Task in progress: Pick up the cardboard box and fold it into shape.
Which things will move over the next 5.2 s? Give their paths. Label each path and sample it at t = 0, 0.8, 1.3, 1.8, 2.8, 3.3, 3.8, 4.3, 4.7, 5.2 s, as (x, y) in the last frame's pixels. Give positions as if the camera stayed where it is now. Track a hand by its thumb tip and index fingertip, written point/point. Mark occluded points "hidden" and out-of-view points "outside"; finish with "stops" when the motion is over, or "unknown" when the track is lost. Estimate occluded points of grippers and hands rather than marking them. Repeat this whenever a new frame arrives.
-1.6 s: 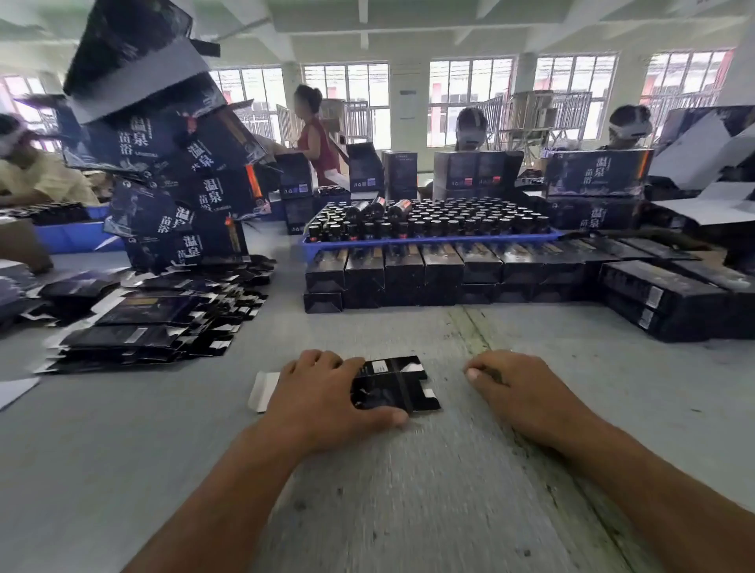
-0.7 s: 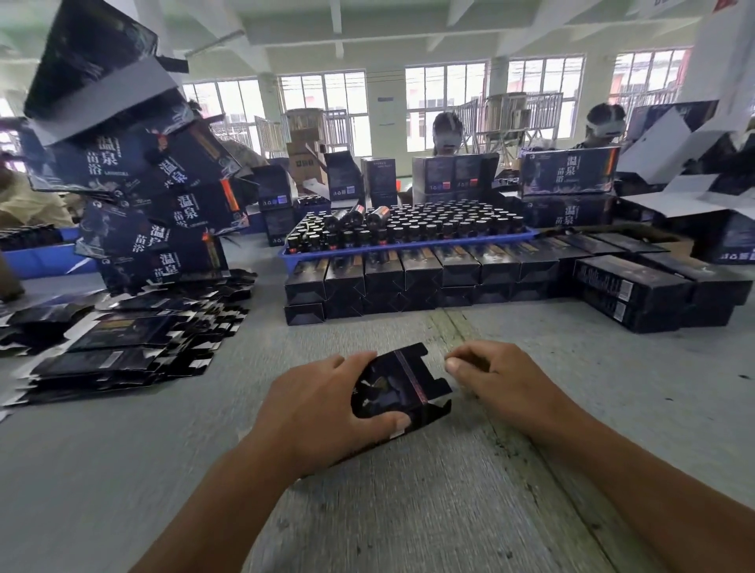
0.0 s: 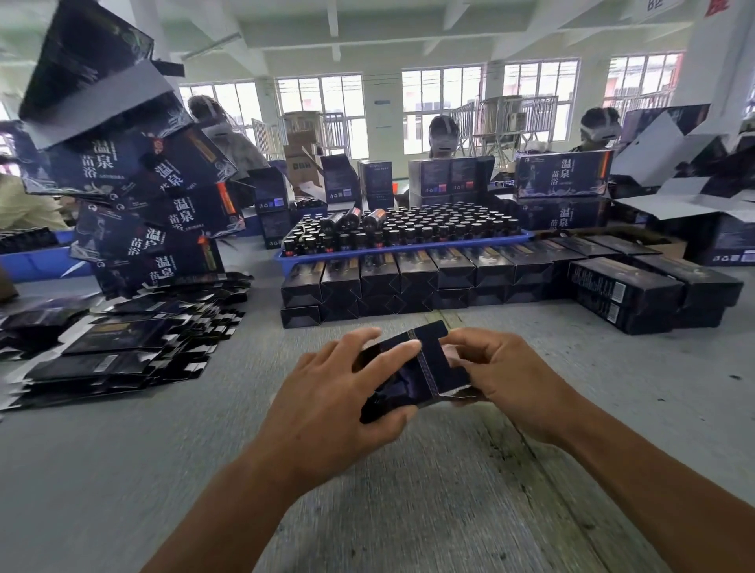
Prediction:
small black cardboard box: (389, 373) (383, 356) (379, 354) (380, 362) (379, 352) (388, 359) (396, 362) (396, 362) (398, 368) (380, 360)
left hand: (411, 410)/(409, 333) (397, 407)/(403, 338) (391, 398)/(399, 349) (392, 401)/(394, 341) (390, 395)/(405, 346) (401, 397)/(391, 309) (412, 402)/(393, 314) (412, 401)/(392, 311) (412, 403)/(401, 318) (413, 404)/(415, 322)
right hand: (437, 352)/(421, 346) (433, 349)/(418, 307) (432, 353)/(422, 295) (439, 358)/(414, 328) (420, 372)/(421, 314) (425, 352)/(420, 337) (429, 353)/(423, 349) (426, 352)/(422, 346) (426, 355)/(424, 350) (410, 371)/(419, 310)

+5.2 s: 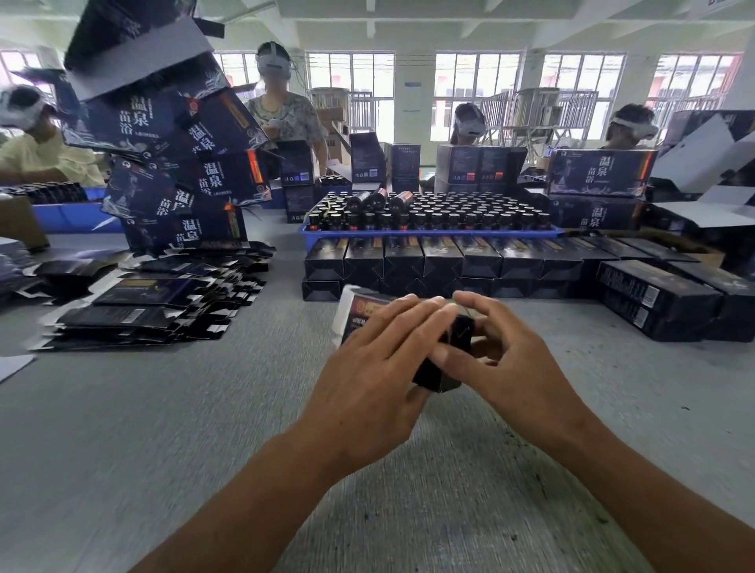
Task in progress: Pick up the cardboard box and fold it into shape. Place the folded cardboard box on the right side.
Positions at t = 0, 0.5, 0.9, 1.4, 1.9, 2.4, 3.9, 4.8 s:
small black cardboard box: (407, 337) (401, 331) (421, 347) (432, 352) (433, 356) (435, 357) (446, 345) (620, 314)
left hand: (434, 383)/(446, 302) (369, 296)/(362, 268) (414, 328)/(395, 276) (424, 338)/(407, 271) (422, 333)/(421, 291) (409, 318)/(421, 300) (417, 341)/(411, 287) (425, 379)/(424, 356)
right hand: (439, 349)/(450, 291) (435, 389)/(432, 344) (461, 324)/(465, 282) (467, 326)/(468, 261) (474, 321)/(455, 281) (479, 310)/(466, 278) (436, 349)/(453, 276) (602, 332)/(602, 321)

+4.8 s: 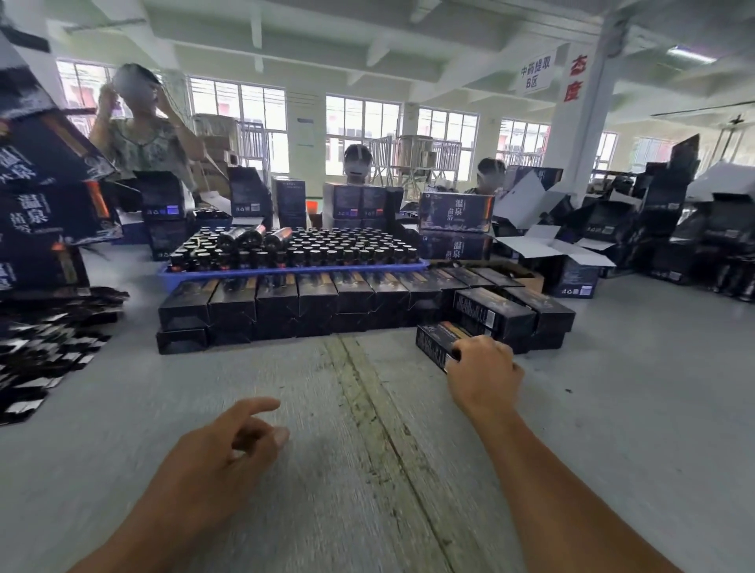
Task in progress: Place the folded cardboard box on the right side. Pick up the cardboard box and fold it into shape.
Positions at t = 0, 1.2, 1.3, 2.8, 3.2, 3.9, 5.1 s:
small black cardboard box: hidden outside outside hidden (145, 422) (191, 425) (217, 413)

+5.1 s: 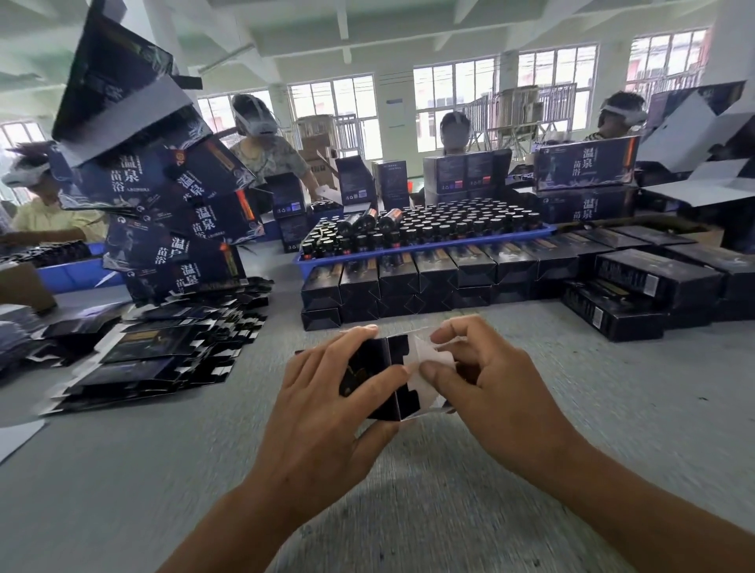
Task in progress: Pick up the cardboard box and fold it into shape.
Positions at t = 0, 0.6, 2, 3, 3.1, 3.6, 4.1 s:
left hand: (398, 423)/(399, 362) (389, 425)/(390, 361) (394, 409)/(388, 347) (417, 428)/(384, 333) (421, 423)/(382, 331) (404, 427)/(411, 348) (357, 357)/(343, 307)
right hand: (422, 362)/(427, 343) (426, 366)/(404, 345) (419, 366)/(407, 326) (414, 371)/(410, 360) (413, 372)/(410, 359) (394, 394)/(408, 322) (404, 438)/(402, 387)

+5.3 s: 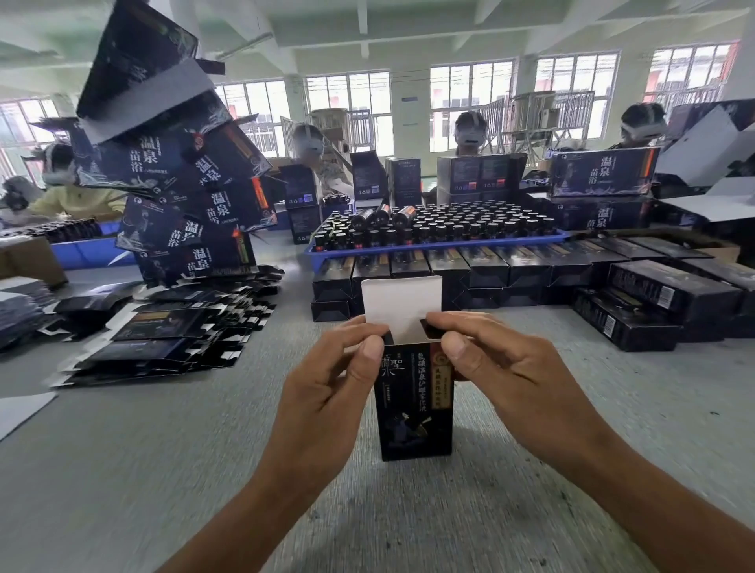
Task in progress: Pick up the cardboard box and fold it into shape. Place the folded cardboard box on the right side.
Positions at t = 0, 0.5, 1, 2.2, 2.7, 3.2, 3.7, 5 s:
small black cardboard box: (413, 388) (411, 389) (412, 392) (398, 364) (593, 275) (620, 282) hidden hidden
left hand: (372, 347)/(392, 329) (374, 346)/(395, 330) (372, 340)/(394, 326) (366, 352)/(342, 326) (395, 411)/(388, 367) (410, 403)/(416, 395) unknown
right hand: (451, 343)/(425, 312) (443, 346)/(448, 300) (449, 341)/(438, 321) (397, 433)/(398, 355) (566, 303)/(585, 279) (588, 301)/(617, 276) unknown

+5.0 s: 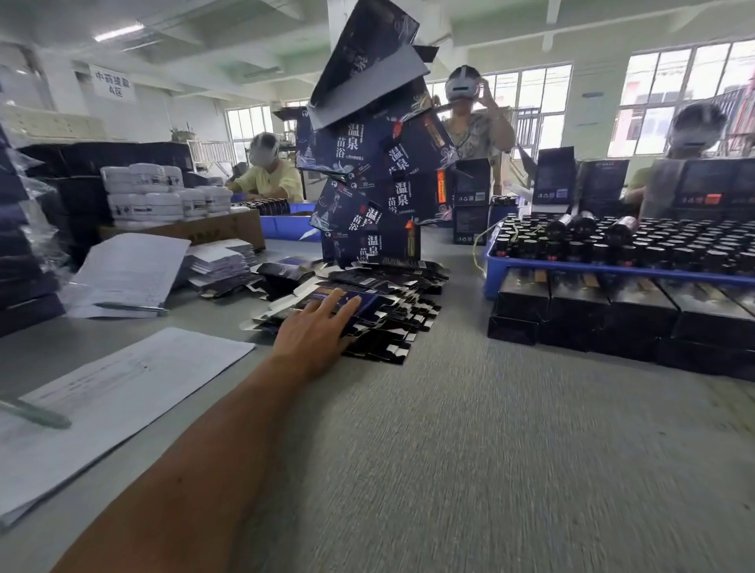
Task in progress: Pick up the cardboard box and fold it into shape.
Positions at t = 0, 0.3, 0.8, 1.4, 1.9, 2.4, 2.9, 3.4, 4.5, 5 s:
small black cardboard box: (336, 301) hidden hidden hidden hidden hidden (405, 389) (432, 367) (672, 472) (724, 514)

